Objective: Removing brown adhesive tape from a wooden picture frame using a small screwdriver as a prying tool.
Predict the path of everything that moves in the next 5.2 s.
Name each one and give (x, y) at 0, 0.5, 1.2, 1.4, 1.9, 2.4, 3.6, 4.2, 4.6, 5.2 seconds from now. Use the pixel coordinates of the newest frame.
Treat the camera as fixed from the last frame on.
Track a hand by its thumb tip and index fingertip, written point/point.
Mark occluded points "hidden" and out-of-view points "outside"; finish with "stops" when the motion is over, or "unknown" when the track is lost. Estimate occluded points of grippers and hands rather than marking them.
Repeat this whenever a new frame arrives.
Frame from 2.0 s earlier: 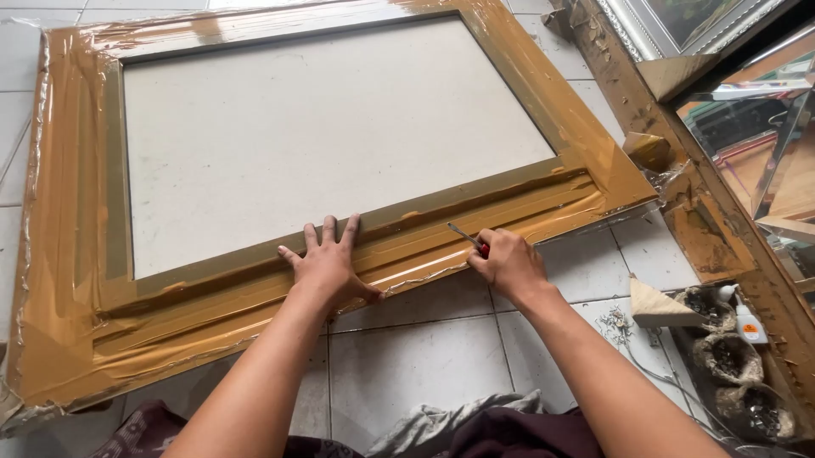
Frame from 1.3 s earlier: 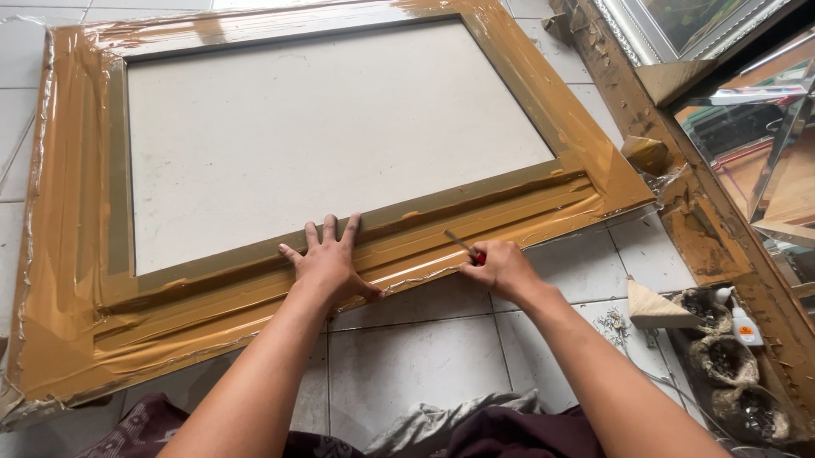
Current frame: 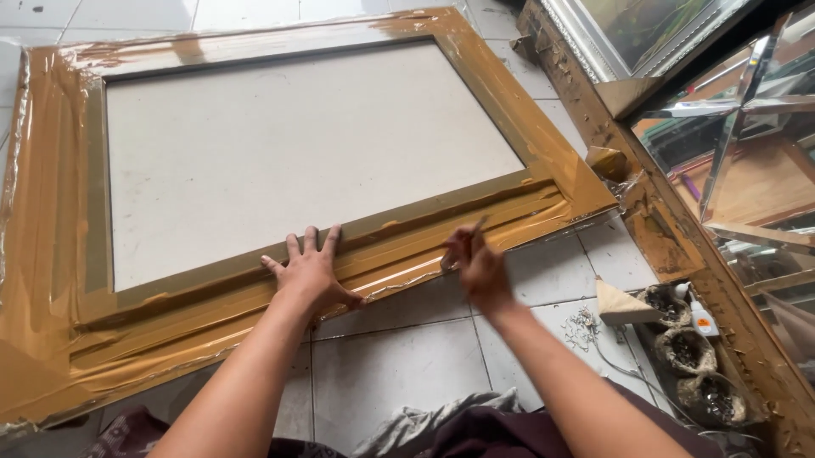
small red-handled screwdriver: (463, 244) (464, 268) (456, 262) (452, 286) (454, 294) (447, 299) (436, 304) (431, 324) (470, 238) (440, 261)
right hand: (446, 238)/(453, 238) (460, 282)/(461, 278) (445, 283)/(449, 279) (451, 304)/(447, 283) (458, 296)/(448, 284) (446, 308)/(438, 292) (430, 319)/(431, 297) (431, 295)/(423, 324) (454, 238)/(458, 257) (428, 276)/(433, 279)

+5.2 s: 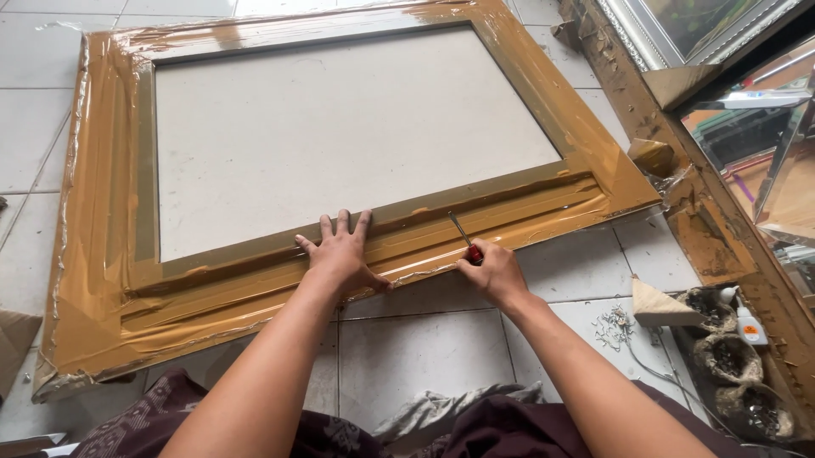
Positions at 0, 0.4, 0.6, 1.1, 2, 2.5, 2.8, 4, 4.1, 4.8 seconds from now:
small red-handled screwdriver: (472, 249) (469, 246) (465, 249) (479, 244) (565, 255) (467, 277) (469, 277) (460, 290) (455, 300) (442, 249)
right hand: (460, 264)/(464, 268) (455, 257)/(459, 262) (454, 264)/(452, 256) (464, 259)/(466, 259) (561, 269)/(568, 257) (467, 279)/(464, 277) (468, 278)/(466, 275) (452, 275)/(464, 306) (446, 269)/(447, 307) (435, 268)/(435, 264)

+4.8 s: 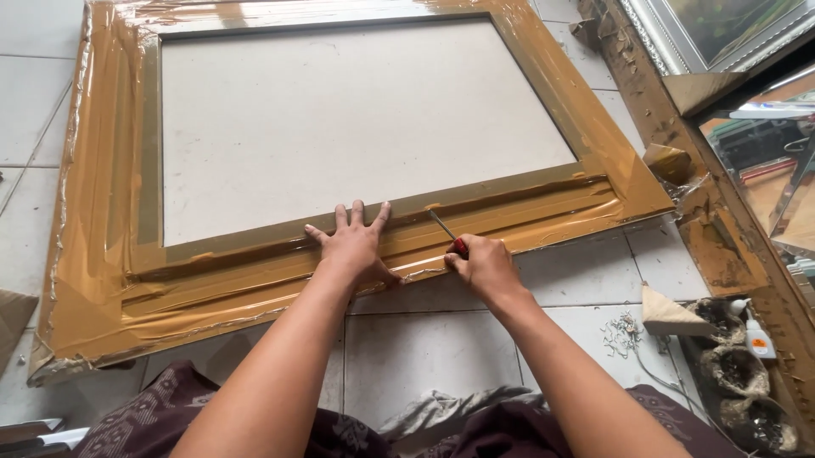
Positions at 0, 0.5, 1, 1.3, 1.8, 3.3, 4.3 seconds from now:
small red-handled screwdriver: (456, 243) (456, 239) (456, 241) (456, 241) (459, 234) (441, 315) (581, 286)
left hand: (395, 283)/(386, 204) (390, 280)/(387, 202) (392, 280)/(386, 201) (395, 280)/(386, 201) (396, 280)/(386, 202) (404, 280)/(389, 203) (428, 280)/(408, 218)
right hand: (449, 262)/(449, 258) (446, 253)/(456, 260) (443, 261)/(452, 264) (444, 257)/(452, 262) (443, 252)/(448, 248) (442, 317)/(426, 302) (585, 309)/(585, 302)

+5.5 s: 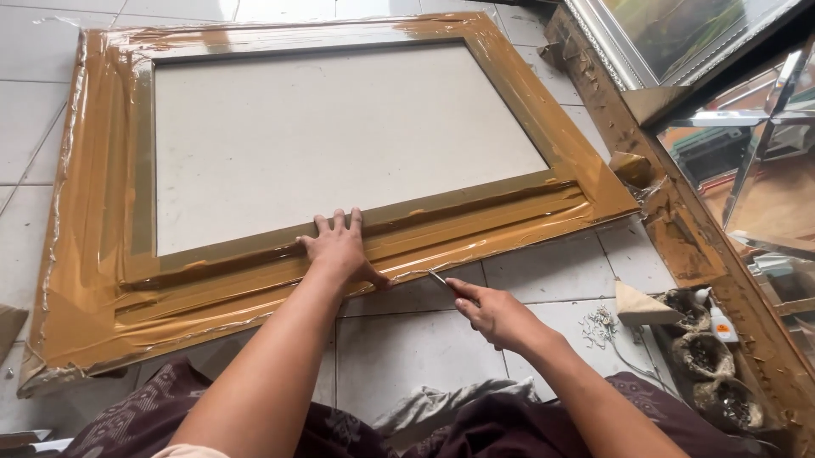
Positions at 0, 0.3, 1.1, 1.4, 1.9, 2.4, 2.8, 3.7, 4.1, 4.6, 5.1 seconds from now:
small red-handled screwdriver: (457, 291) (454, 290) (446, 286) (445, 316) (443, 314) (445, 315) (436, 299) (444, 256) (434, 257) (438, 255) (441, 254)
left hand: (373, 270)/(359, 207) (386, 291)/(363, 210) (381, 296)/(361, 210) (382, 296)/(360, 209) (384, 296)/(362, 209) (382, 295)/(363, 209) (381, 297)/(362, 209) (379, 295)/(363, 209) (375, 292)/(361, 207) stops
right hand: (462, 301)/(457, 287) (458, 303)/(452, 288) (441, 299)/(439, 277) (439, 299)/(429, 298) (440, 295)/(433, 280) (441, 294)/(434, 281) (436, 303)/(431, 285) (431, 269)/(434, 265) (421, 271)/(427, 271) (422, 270)/(423, 269) (426, 264)/(431, 270)

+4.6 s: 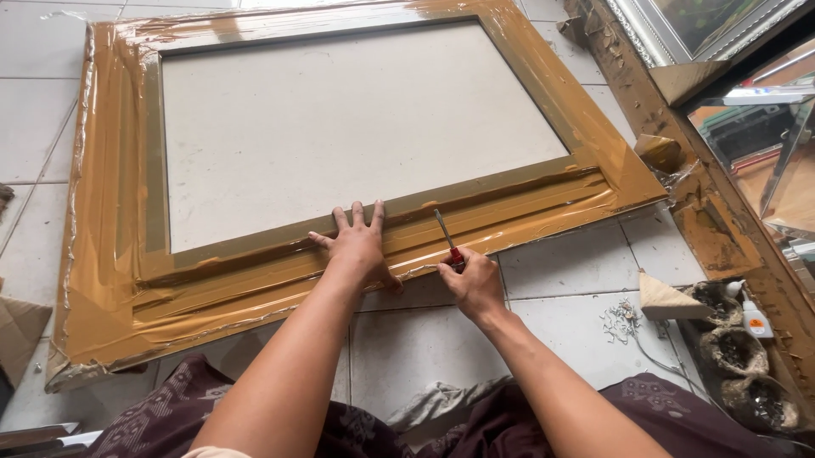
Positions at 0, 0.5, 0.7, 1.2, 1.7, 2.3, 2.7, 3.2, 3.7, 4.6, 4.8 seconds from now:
right hand: (439, 268)/(439, 267) (442, 263)/(448, 268) (436, 267)/(438, 270) (438, 265)/(437, 260) (445, 255)/(442, 249) (429, 270)/(438, 275) (433, 267)/(443, 275) (433, 266)/(440, 267) (429, 264)/(437, 266) (427, 271)/(439, 268) (443, 260)/(448, 260)

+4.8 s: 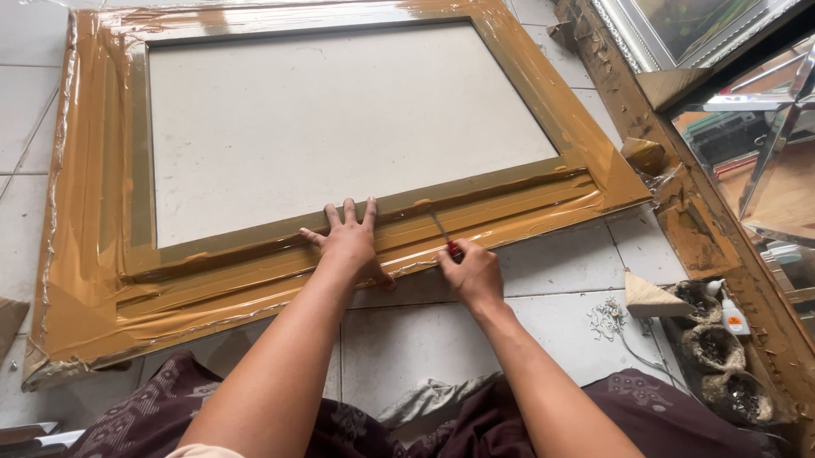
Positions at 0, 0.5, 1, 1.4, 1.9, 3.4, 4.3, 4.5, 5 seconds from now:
small red-handled screwdriver: (452, 247) (441, 251) (591, 245) (631, 290) (543, 267) (449, 286) (497, 260) (475, 252) (434, 253)
left hand: (388, 288)/(370, 201) (387, 287)/(371, 201) (399, 281)/(377, 196) (402, 285)/(381, 199) (434, 263)/(441, 255) (383, 274)/(363, 204) (416, 247)/(391, 231) (375, 281)/(377, 269) (372, 303)/(379, 269)
right hand: (439, 255)/(443, 255) (431, 261)/(435, 261) (589, 265)/(597, 271) (615, 309)/(616, 306) (536, 279)/(544, 278) (458, 304)/(441, 282) (492, 244)/(482, 264) (457, 258)/(467, 259) (424, 267)/(425, 261)

